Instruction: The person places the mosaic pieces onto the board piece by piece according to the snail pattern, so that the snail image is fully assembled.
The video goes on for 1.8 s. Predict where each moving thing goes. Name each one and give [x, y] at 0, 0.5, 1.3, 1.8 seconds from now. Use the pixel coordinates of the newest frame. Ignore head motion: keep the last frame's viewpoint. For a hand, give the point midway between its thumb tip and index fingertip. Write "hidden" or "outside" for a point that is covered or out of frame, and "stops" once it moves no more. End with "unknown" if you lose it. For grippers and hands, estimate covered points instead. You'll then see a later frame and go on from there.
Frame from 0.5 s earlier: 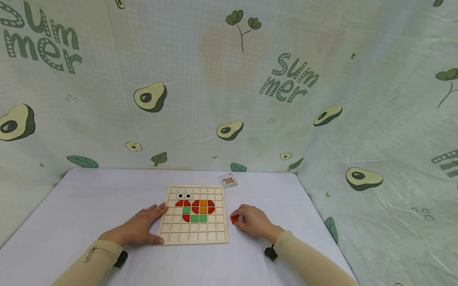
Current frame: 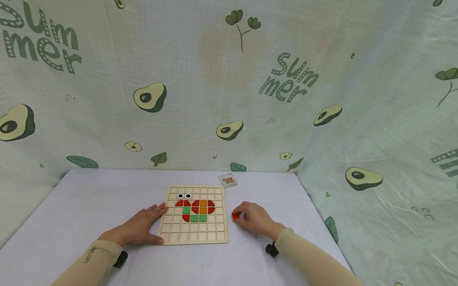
red quarter-circle mosaic piece: [235, 216] [221, 214] [211, 217] [210, 218]
right hand: [235, 221] [220, 218] [211, 221] [211, 221]

